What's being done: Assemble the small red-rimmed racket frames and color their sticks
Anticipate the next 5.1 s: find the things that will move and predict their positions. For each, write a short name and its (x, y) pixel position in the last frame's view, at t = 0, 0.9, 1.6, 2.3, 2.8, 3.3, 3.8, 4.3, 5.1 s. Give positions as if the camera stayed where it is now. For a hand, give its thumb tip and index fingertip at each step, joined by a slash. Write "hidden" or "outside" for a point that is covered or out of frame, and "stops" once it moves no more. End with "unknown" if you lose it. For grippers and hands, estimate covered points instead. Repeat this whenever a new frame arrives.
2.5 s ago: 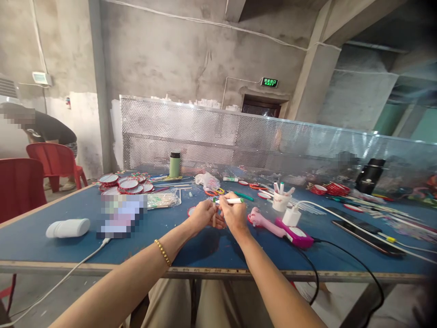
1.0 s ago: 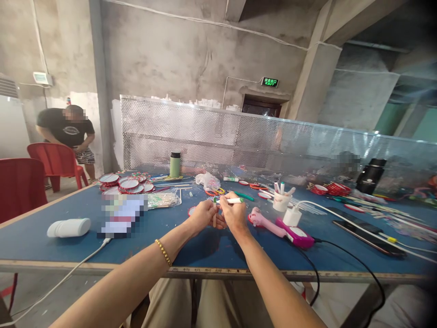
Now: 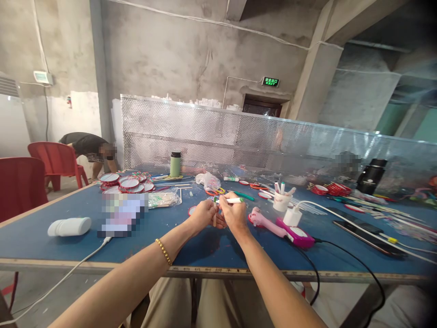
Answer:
white marker with green tip: (230, 200) (230, 200) (230, 201) (234, 200) (233, 201) (233, 200) (232, 201) (231, 200) (253, 195)
right hand: (221, 196)/(222, 203) (221, 196)/(221, 203) (220, 196)/(221, 203) (224, 195)/(224, 200) (223, 196)/(223, 202) (223, 195)/(223, 202) (223, 196)/(223, 203) (222, 196)/(222, 202) (241, 187)/(240, 193)

